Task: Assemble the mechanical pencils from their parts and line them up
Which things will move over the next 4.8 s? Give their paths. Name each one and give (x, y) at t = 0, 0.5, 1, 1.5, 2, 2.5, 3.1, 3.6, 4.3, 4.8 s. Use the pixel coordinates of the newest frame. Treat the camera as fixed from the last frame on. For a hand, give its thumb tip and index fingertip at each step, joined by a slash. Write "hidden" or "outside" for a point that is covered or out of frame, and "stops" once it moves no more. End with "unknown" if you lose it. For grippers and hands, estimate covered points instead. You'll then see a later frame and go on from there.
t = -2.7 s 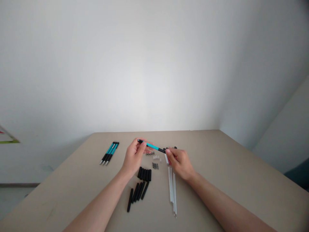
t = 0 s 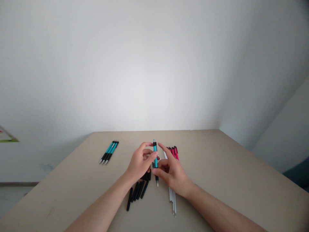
turquoise mechanical pencil: (156, 163) (141, 149) (125, 153) (123, 153) (119, 151) (117, 150) stops
left hand: (157, 153)/(155, 147) (143, 144)/(141, 151) (127, 149)/(124, 154) (124, 152)/(122, 154) (119, 151)/(116, 151) (116, 151)/(114, 150) stops
right hand: (154, 170)/(158, 145) (157, 161)/(158, 147) (157, 161)/(155, 152) (157, 162)/(155, 153) (158, 163)/(155, 155) (159, 164)/(155, 156) (159, 165)/(155, 158) (159, 165)/(154, 159) (159, 165)/(155, 160) (167, 156)/(163, 154)

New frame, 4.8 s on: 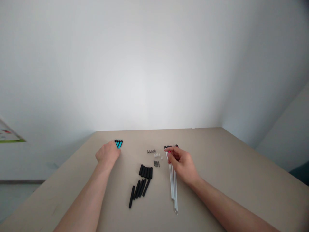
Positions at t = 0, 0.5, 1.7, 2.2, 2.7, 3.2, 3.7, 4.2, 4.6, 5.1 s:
red pencil barrel: (178, 151) (178, 151) (178, 152) (178, 152) (171, 145) (162, 156) (146, 144) (138, 150) (142, 151) (146, 152)
left hand: (116, 150)/(115, 149) (116, 151)/(116, 150) (118, 151)/(116, 149) (118, 151)/(116, 149) (144, 147)/(144, 140) (161, 157)/(159, 161) (148, 142)/(150, 146) (140, 140)/(137, 150) (144, 141)/(142, 149) (149, 140)/(150, 150)
right hand: (168, 155)/(164, 153) (184, 148)/(181, 145) (181, 153)/(180, 147) (182, 153)/(180, 147) (175, 150)/(173, 143) (166, 155)/(163, 154) (177, 170)/(172, 174) (173, 169)/(170, 170) (168, 157)/(166, 157) (163, 158)/(163, 158)

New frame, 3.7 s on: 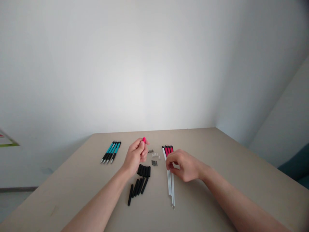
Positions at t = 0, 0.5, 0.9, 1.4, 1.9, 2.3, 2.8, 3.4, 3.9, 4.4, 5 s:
red pencil barrel: (144, 143) (136, 149) (140, 150) (144, 150) (151, 154) (152, 157) (156, 157) (155, 156) (156, 156) (153, 159) (159, 165)
left hand: (146, 143)/(148, 146) (139, 141)/(135, 150) (143, 142)/(140, 150) (147, 141)/(148, 150) (154, 149)/(156, 159) (160, 155)/(161, 163) (159, 156)/(158, 166) (162, 158)/(161, 157) (162, 159)/(160, 157) (156, 152)/(153, 152) (162, 159)/(159, 158)
right hand: (174, 169)/(169, 173) (170, 168)/(167, 169) (165, 157)/(164, 157) (161, 158)/(160, 158) (163, 154)/(161, 155) (161, 157)/(161, 159) (162, 155)/(160, 156) (164, 158)/(159, 156) (165, 158)/(160, 157) (179, 181)/(174, 185) (176, 179)/(171, 183)

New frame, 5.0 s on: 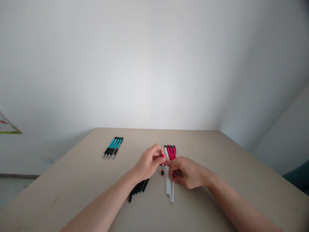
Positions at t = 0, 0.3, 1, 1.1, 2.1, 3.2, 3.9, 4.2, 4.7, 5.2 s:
red pencil barrel: (163, 164) (163, 166) (159, 161) (160, 161) (161, 164) (145, 151) (146, 150) (146, 150) hidden hidden
white refill tube: (173, 187) (172, 187) (169, 162) (168, 158) (166, 150) (147, 136) (148, 136) (148, 136) (158, 144) (161, 152)
small metal spring: hidden hidden hidden hidden hidden (159, 162) (159, 162) (159, 163) (163, 152) (166, 150)
left hand: (166, 158)/(163, 157) (166, 159)/(163, 159) (163, 152)/(159, 148) (164, 153)/(160, 150) (167, 159)/(164, 157) (148, 138)/(148, 145) (150, 138)/(150, 145) (149, 138)/(149, 145) (155, 147)/(155, 154) (158, 153)/(156, 161)
right hand: (179, 179)/(173, 183) (180, 179)/(176, 185) (171, 160)/(167, 165) (171, 157)/(168, 163) (171, 151)/(167, 153) (163, 160)/(158, 156) (159, 164)/(158, 162) (160, 166)/(160, 164) (164, 152)/(162, 151) (168, 148)/(168, 147)

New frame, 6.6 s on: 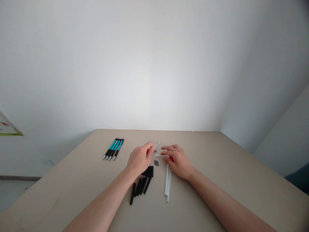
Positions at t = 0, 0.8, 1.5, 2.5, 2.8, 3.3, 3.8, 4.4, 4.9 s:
white refill tube: (155, 146) (157, 150) (151, 145) (151, 145) (153, 145) (155, 146) (162, 155) stops
long black tube: (147, 186) (147, 186) (147, 186) (147, 186) (149, 189) (168, 149) (170, 148) (172, 146) (171, 152)
left hand: (154, 148)/(155, 153) (155, 151)/(155, 156) (150, 147)/(149, 152) (150, 147)/(150, 152) (151, 147)/(151, 152) (153, 148)/(153, 154) (160, 156)/(159, 164) (159, 155)/(159, 162) (159, 155)/(158, 161)
right hand: (165, 156)/(160, 155) (166, 153)/(164, 151) (163, 162)/(161, 164) (155, 179)/(149, 178) (152, 185)/(149, 187) (168, 151)/(164, 149) (170, 149)/(167, 145) (170, 149)/(170, 149) (167, 153)/(167, 152)

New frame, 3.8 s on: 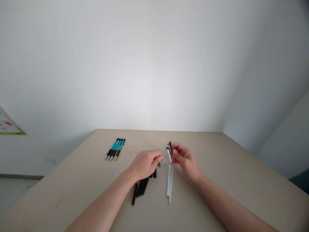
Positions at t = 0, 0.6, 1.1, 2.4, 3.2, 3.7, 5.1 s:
long black tube: (171, 148) (173, 147) (172, 153) (165, 157) stops
right hand: (172, 149)/(168, 146) (171, 150)/(171, 150) (169, 154)/(169, 153) (166, 158)/(164, 159) (166, 156)/(167, 164) (166, 157)/(167, 165) (165, 157)/(171, 170)

